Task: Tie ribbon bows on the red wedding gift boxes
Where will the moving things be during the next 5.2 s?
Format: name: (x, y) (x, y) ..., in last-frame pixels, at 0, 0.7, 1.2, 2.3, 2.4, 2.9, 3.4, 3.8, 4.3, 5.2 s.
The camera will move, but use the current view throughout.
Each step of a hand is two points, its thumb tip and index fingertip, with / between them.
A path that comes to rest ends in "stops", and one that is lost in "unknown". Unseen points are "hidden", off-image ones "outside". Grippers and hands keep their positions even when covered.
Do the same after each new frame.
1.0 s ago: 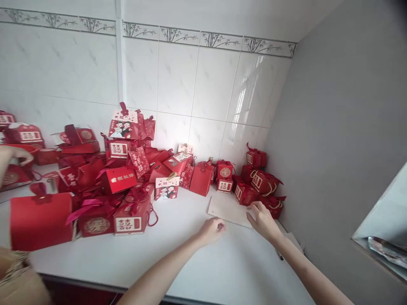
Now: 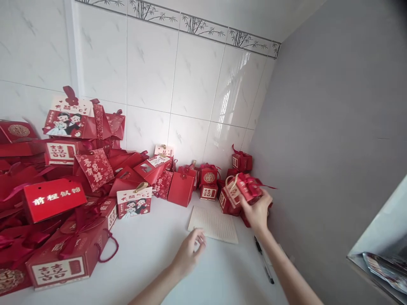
red gift box with crimson bow: (243, 189) (194, 238) (197, 249) (199, 248) (200, 248) (200, 247) (197, 251) (200, 243) (205, 246) (202, 242)
left hand: (204, 242)/(206, 235) (186, 221)/(193, 219) (189, 228)/(190, 213) (195, 228)/(197, 229) (196, 230)/(198, 224) (193, 223)/(193, 218) (199, 243)/(198, 223) (203, 238)/(194, 225) (206, 243)/(198, 227) (205, 239)/(197, 226)
right hand: (240, 195)/(256, 188) (227, 230)/(220, 224) (211, 242)/(213, 243) (188, 290)/(180, 280) (189, 281)/(179, 278) (195, 278)/(185, 279) (198, 292)/(191, 297) (194, 277)/(189, 281) (187, 282)/(181, 285) (212, 255)/(223, 277)

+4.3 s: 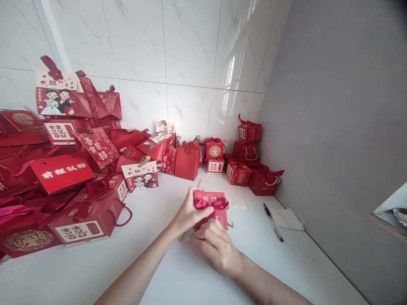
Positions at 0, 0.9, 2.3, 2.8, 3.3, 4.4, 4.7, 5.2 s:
left hand: (212, 207)/(203, 194) (211, 203)/(203, 193) (213, 206)/(203, 194) (213, 207)/(204, 194) (213, 207)/(204, 195) (212, 208)/(207, 190) (214, 208)/(213, 207) (213, 208)/(212, 210)
right hand: (194, 238)/(189, 241) (218, 217)/(230, 235) (223, 198)/(224, 201) (221, 200)/(222, 203) stops

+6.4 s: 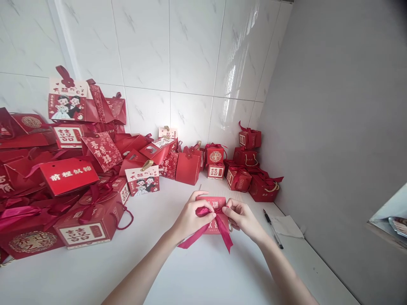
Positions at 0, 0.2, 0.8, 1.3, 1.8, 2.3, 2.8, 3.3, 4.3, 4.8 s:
left hand: (213, 213)/(213, 215) (211, 213)/(212, 215) (211, 214)/(213, 214) (211, 212)/(212, 215) (211, 212)/(210, 215) (211, 211)/(212, 213) (210, 211)/(212, 214) (208, 210)/(212, 212) (201, 205)/(203, 201) (198, 198)/(196, 205)

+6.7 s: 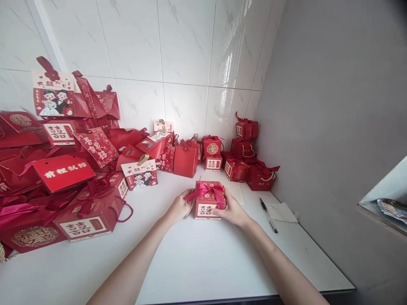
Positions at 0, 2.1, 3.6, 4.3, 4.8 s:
red gift box with crimson bow: (209, 201) (210, 202) (198, 190) (210, 193) (209, 191)
left hand: (197, 198)/(198, 189) (189, 203)/(194, 193) (177, 183)/(178, 194) (198, 202)/(196, 200) (195, 193)/(192, 201)
right hand: (210, 213)/(214, 185) (259, 187)/(251, 184) (200, 201)/(208, 174) (212, 207)/(220, 175) (218, 194)/(220, 175)

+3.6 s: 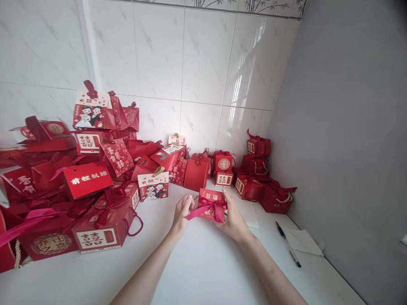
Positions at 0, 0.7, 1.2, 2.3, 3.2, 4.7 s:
red gift box with crimson bow: (211, 206) (224, 211) (224, 208) (222, 214) stops
left hand: (191, 197)/(190, 208) (211, 219)/(209, 217) (208, 210)/(205, 218) (214, 208)/(210, 211) (209, 207)/(202, 215) (209, 205)/(200, 216)
right hand: (212, 219)/(223, 191) (226, 227)/(235, 192) (233, 213)/(234, 192) (225, 224)/(235, 196) (234, 211)/(239, 221) (236, 206)/(234, 219)

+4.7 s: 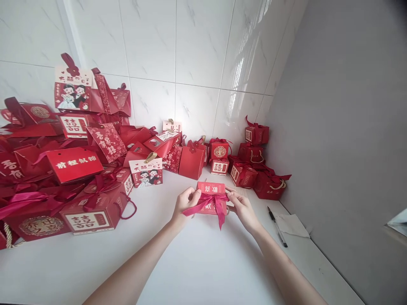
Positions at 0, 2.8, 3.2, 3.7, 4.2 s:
right hand: (227, 191)/(225, 203) (193, 243)/(189, 239) (225, 202)/(230, 219) (218, 226)/(223, 234) (224, 229)/(227, 236)

